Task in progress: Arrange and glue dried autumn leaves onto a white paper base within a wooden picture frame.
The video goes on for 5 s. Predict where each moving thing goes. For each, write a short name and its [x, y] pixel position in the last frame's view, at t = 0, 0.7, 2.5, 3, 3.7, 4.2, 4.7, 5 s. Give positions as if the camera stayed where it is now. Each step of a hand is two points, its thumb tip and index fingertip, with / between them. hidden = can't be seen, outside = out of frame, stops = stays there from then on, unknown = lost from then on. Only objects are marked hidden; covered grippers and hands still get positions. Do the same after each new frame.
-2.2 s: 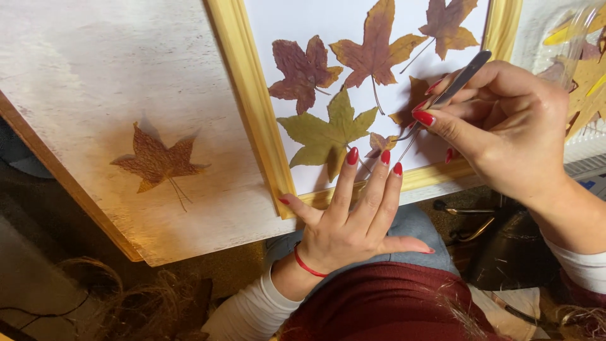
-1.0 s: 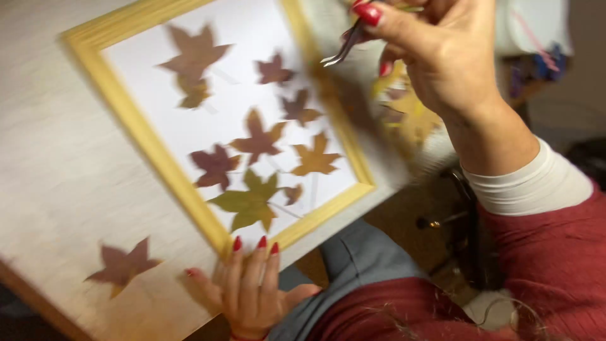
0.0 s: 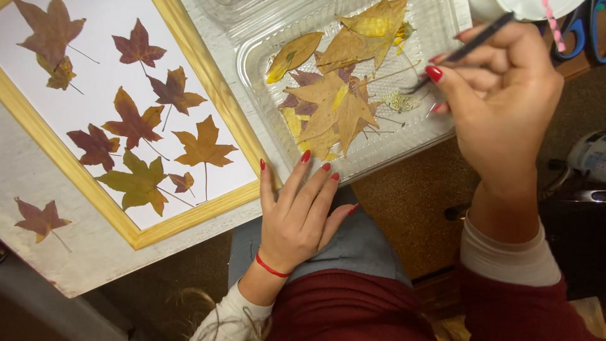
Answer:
metal tweezers: [461, 52] [410, 63] hidden [416, 57] [379, 43] [360, 53] [415, 14] outside
yellow-tan star-shaped leaf: hidden hidden hidden hidden [333, 98] [333, 98] [367, 96] [377, 72]
left hand: [350, 204]/[334, 177] [347, 204]/[330, 176] [337, 195]/[324, 178] [372, 198]/[337, 150] [371, 199]/[335, 149] [371, 198]/[333, 151] [366, 203]/[339, 169] [362, 202]/[337, 168]
right hand: [448, 64]/[472, 39] [391, 70]/[398, 57] outside [407, 64]/[418, 43] [372, 55]/[384, 31] [356, 70]/[358, 46] [411, 36]/[429, 13] [459, 10]/outside

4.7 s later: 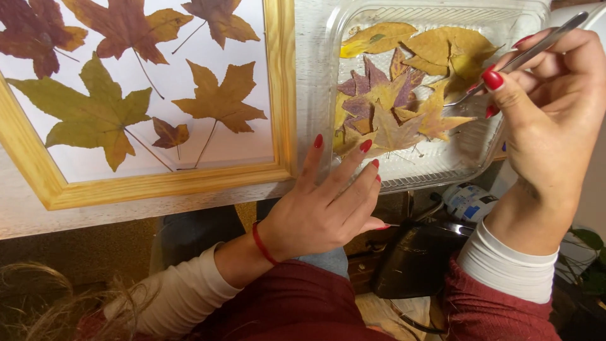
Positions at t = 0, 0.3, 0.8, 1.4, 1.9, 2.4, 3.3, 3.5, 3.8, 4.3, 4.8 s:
metal tweezers: [516, 62] [549, 54] outside [583, 49] [565, 56] [468, 108] [576, 79] [523, 60] [539, 52] [518, 82] [495, 113]
pale beige star-shaped leaf: [394, 133] [394, 133] [394, 133] [394, 133] [394, 133] [394, 133] [467, 97] [459, 79] [453, 69] stops
yellow-tan star-shaped leaf: [433, 117] [454, 98] [543, 100] [494, 106] [486, 78] stops
left hand: [383, 227]/[370, 182] [378, 224]/[365, 180] [415, 217]/[406, 176] [382, 201]/[393, 184] [365, 198]/[372, 184] [368, 196]/[369, 185] [364, 197]/[365, 187] [366, 199]/[365, 185] [361, 196]/[362, 186] [367, 196]/[361, 185] [369, 204]/[365, 191]
right hand: [497, 79]/[530, 68] [541, 79]/[564, 53] outside [557, 56]/[589, 43] [565, 67]/[594, 51] [454, 123]/[474, 103] [565, 81]/[583, 73] [549, 53]/[557, 41] [574, 53]/[560, 50] [588, 65]/[563, 65] [471, 122]/[499, 113]

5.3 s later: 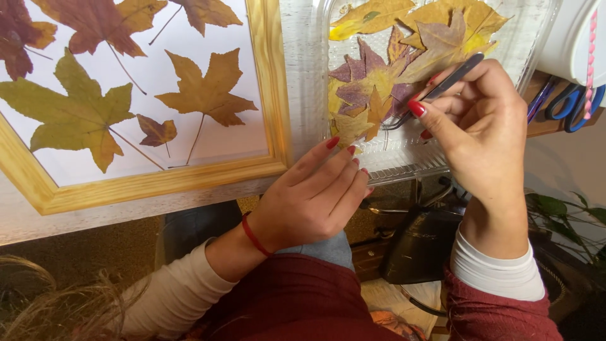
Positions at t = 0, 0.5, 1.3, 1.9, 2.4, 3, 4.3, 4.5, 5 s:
metal tweezers: [437, 90] [488, 101] [488, 30] outside outside outside outside outside hidden
orange leaf with curved stem: [377, 112] [412, 139] [416, 34] outside outside outside outside stops
left hand: [365, 189]/[359, 174] [364, 189]/[359, 172] [315, 223]/[309, 207] [34, 172]/outside outside outside outside outside outside
right hand: [422, 104]/[443, 89] [471, 116]/[488, 103] [501, 37]/[501, 66] outside outside outside unknown

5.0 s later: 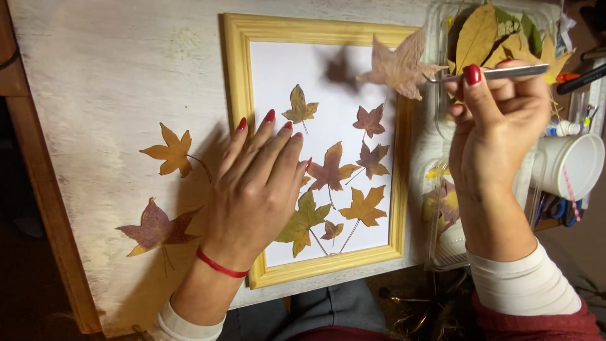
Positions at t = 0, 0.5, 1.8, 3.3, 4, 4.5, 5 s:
metal tweezers: [492, 74] [441, 111] [432, 110] [436, 103] [430, 102] [426, 97] hidden
large pinkish-brown leaf: [400, 66] [367, 90] [361, 84] [368, 79] [362, 83] [352, 77] [268, 77]
left hand: [307, 167]/[298, 139] [319, 158]/[313, 133] [321, 154]/[326, 132] [341, 157]/[342, 137] [339, 150]/[343, 127] [308, 172]/[311, 148] [82, 297]/[61, 287]
right hand: [474, 72]/[491, 77] [430, 107]/[450, 105] [421, 107]/[440, 108] [421, 99]/[445, 99] [417, 98]/[438, 98] [417, 99]/[436, 95] unknown

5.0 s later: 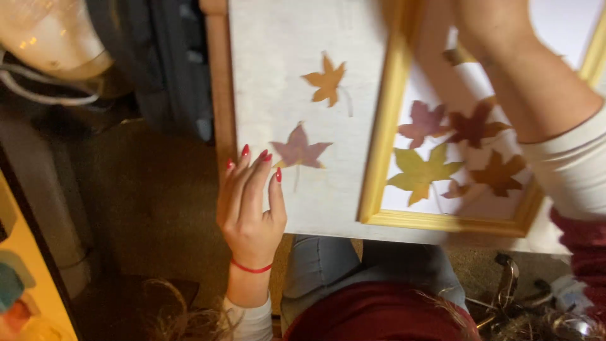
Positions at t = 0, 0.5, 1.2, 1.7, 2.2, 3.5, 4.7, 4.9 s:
metal tweezers: hidden hidden [587, 5] [552, 9] hidden [516, 51] [419, 70] [505, 60]
orange leaf with curved stem: [327, 81] [327, 81] [327, 81] [327, 81] [327, 81] [327, 81] [369, 74] [433, 57]
large pinkish-brown leaf: [472, 12] outside outside outside hidden hidden hidden hidden
small olive-yellow leaf: [458, 54] [458, 54] [458, 54] [483, 52] hidden [384, 40] stops
left hand: [278, 172]/[273, 157] [306, 181]/[298, 167] [410, 175]/[414, 157] [358, 174]/[357, 162] [328, 172]/[321, 160] [333, 176]/[328, 166] [328, 178]/[321, 167] [328, 180]/[322, 169]

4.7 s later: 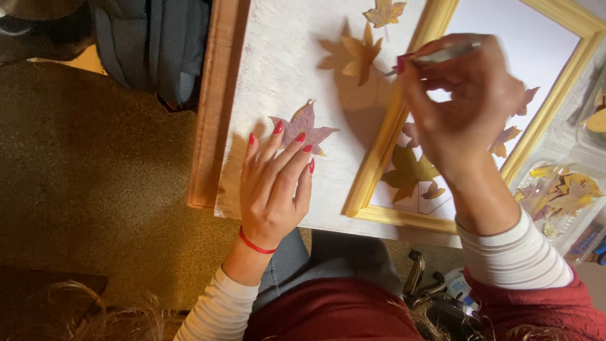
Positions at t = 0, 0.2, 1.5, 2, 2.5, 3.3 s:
metal tweezers: [436, 58] [517, 66] [498, 107] [496, 107] [512, 113] outside
orange leaf with curved stem: [363, 54] [431, 51] [446, 82] [445, 81] [445, 88] [445, 88]
left hand: [308, 161]/[305, 147] [307, 163]/[305, 150] [313, 161]/[313, 148] [313, 161]/[314, 148] [315, 161]/[317, 148] [314, 192]/[316, 177]
right hand: [411, 68]/[432, 58] [493, 74]/[526, 59] [487, 99]/[511, 99] [484, 100]/[505, 101] [495, 106]/[526, 103] outside

